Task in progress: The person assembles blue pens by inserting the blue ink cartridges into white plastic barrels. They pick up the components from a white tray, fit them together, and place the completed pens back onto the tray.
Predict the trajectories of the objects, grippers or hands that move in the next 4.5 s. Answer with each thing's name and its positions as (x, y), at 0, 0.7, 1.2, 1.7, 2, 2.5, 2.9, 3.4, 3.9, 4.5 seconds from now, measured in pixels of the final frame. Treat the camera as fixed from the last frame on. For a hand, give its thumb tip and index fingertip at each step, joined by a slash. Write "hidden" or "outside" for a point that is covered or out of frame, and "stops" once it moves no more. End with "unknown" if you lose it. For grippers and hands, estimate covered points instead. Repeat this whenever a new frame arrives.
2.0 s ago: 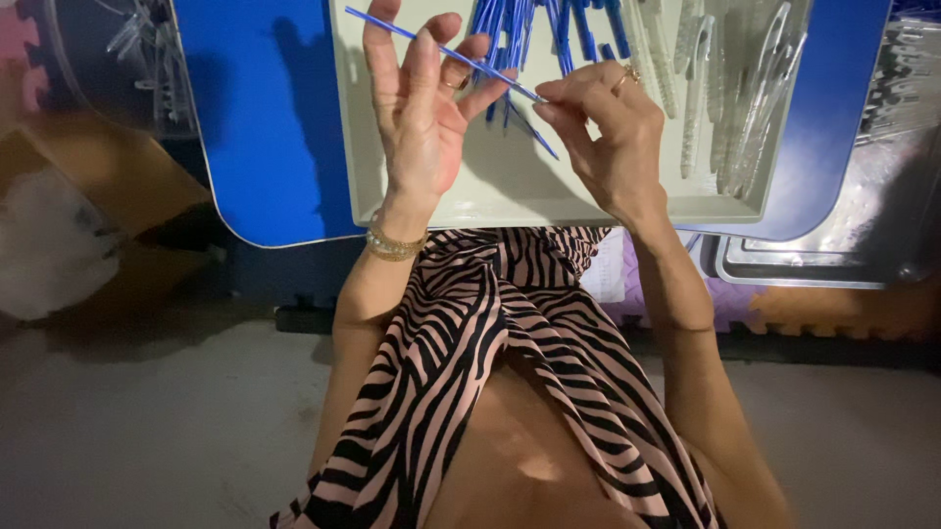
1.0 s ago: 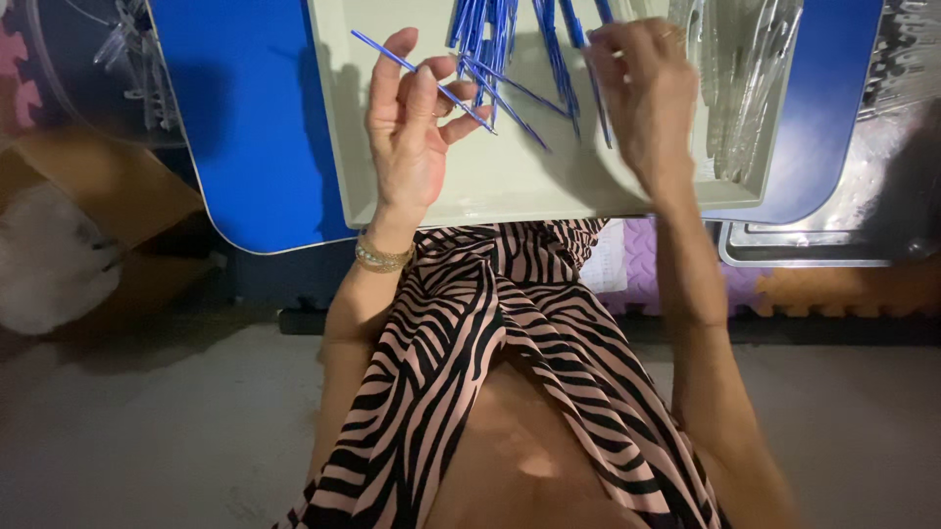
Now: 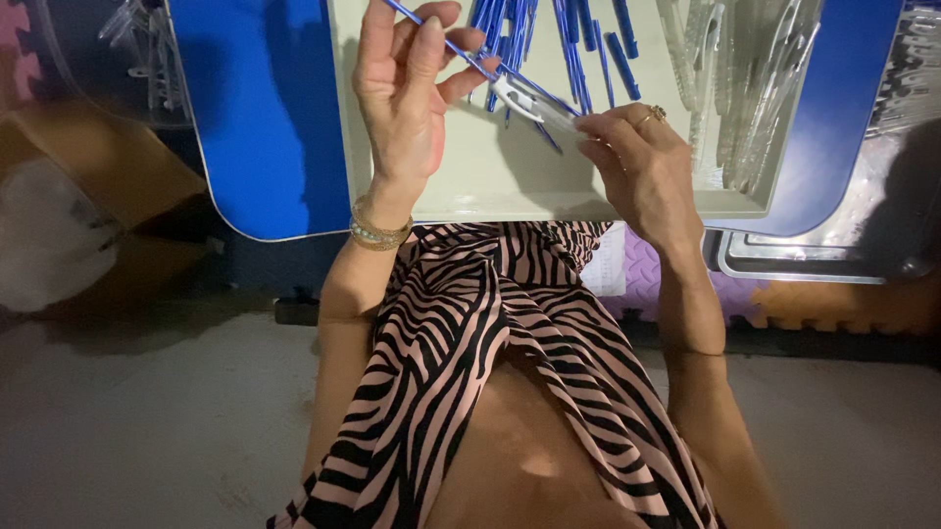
blue ink cartridge: (444, 41) (500, 109) (490, 124) (506, 168) (508, 170) (512, 173) (514, 176) (509, 171) (519, 176) hidden
clear pen barrel with white clip: (544, 115) (493, 100) (485, 102) (519, 131) (535, 117) (553, 127) (546, 136) (526, 142) (541, 152) (544, 145)
blue pen plunger: (622, 66) (622, 66) (616, 71) (628, 74) (636, 53) (620, 67) (614, 72) (572, 89) (597, 101) (591, 110)
left hand: (435, 36)/outside (500, 97)/(484, 35) (488, 91)/(487, 36) (529, 118)/(551, 74) (543, 121)/(558, 64) (559, 135)/(577, 85) (552, 135)/(573, 87) (540, 119)/(563, 91) (552, 134)/(578, 137) (545, 144)/(578, 103)
right hand: (584, 138)/(581, 121) (523, 135)/(523, 122) (630, 87)/(637, 76) (586, 108)/(631, 41) (645, 44)/(656, 24) (611, 65)/(626, 33) (616, 65)/(619, 32) (582, 107)/(577, 66) (606, 88)/(591, 87) (596, 98)/(591, 99)

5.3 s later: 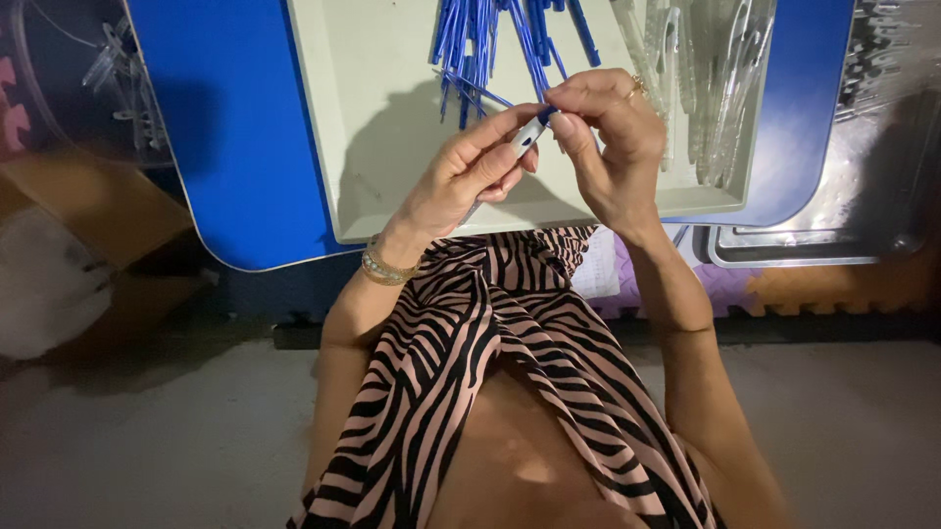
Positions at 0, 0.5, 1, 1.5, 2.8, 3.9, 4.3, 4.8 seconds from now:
blue ink cartridge: hidden hidden hidden hidden (501, 182) (501, 174) (508, 171) (507, 163)
blue pen plunger: (545, 115) (550, 130) (552, 131) (572, 119) hidden hidden (561, 90) (556, 77)
left hand: (515, 151)/(541, 110) (521, 164)/(548, 127) (519, 160)/(542, 124) (527, 159)/(550, 136) (528, 131)/(562, 116) (531, 117)/(561, 108) (531, 130)/(558, 118) (521, 119)/(552, 111)
right hand: (561, 115)/(552, 99) (559, 116)/(554, 118) (561, 118)/(557, 112) (580, 107)/(580, 107) (567, 113)/(566, 106) (558, 96)/(564, 91) (573, 83)/(558, 89) (572, 73)/(560, 62)

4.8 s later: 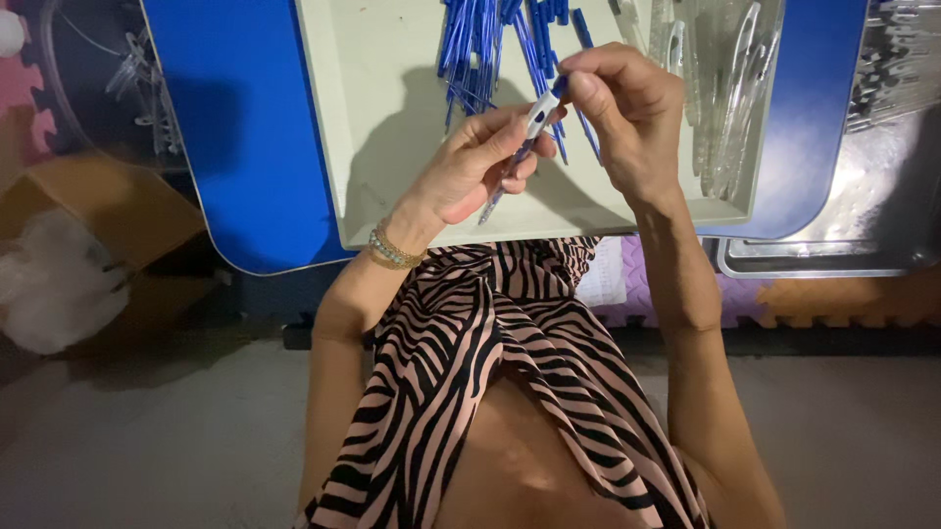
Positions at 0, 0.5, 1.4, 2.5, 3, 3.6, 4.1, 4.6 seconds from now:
blue ink cartridge: (584, 126) (583, 110) (583, 90) (291, 83) (244, 111) (383, 101) (390, 102) (430, 108)
small metal spring: hidden hidden (367, 184) (367, 184) (403, 169) (468, 142) (483, 142) (487, 146)
left hand: (524, 128)/(556, 119) (507, 124)/(536, 118) (320, 164)/(304, 125) (289, 74)/(289, 62) (233, 109)/(232, 86) (376, 99)/(385, 69) (385, 97)/(393, 65) (442, 113)/(455, 86)
right hand: (574, 84)/(563, 71) (573, 91)/(554, 63) (612, 131)/(610, 120) (480, 86)/(478, 75) (392, 186)/(379, 162) (485, 145)/(484, 144) (501, 146)/(501, 149) (490, 153)/(502, 142)

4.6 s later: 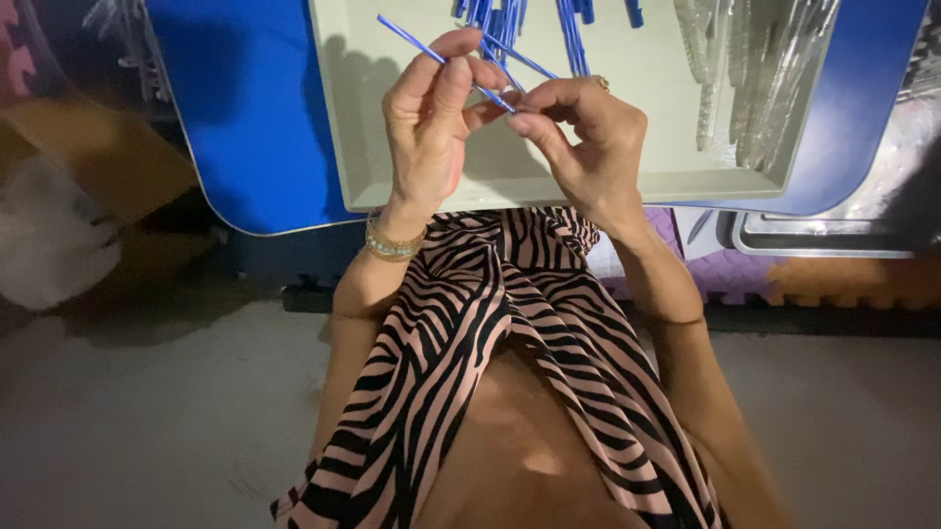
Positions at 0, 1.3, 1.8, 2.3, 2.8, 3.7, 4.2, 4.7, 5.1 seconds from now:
blue ink cartridge: (447, 65) (459, 35) (521, 105) (504, 119) hidden hidden hidden hidden hidden
clear pen barrel with white clip: hidden (536, 102) (508, 84) (508, 89) (542, 116) (541, 120) (547, 122) stops
blue pen plunger: (634, 12) (634, 12) (629, 10) (623, 9) (616, 28) (603, 64) (631, 60) (618, 66) (606, 78)
left hand: (462, 71)/(478, 40) (465, 40)/(479, 9) (514, 82)/(508, 23) (516, 80)/(536, 29) (548, 118)/(567, 71) (540, 124)/(570, 74) (539, 121)/(576, 86) (539, 126)/(575, 86) (540, 131)/(572, 86)
right hand: (513, 120)/(526, 108) (564, 132)/(564, 107) (610, 55)/(619, 22) (628, 34)/(622, 17) (608, 43)/outside (609, 49)/(627, 26) (644, 26)/(668, 25) (646, 39)/(660, 24) (609, 61)/(631, 44)

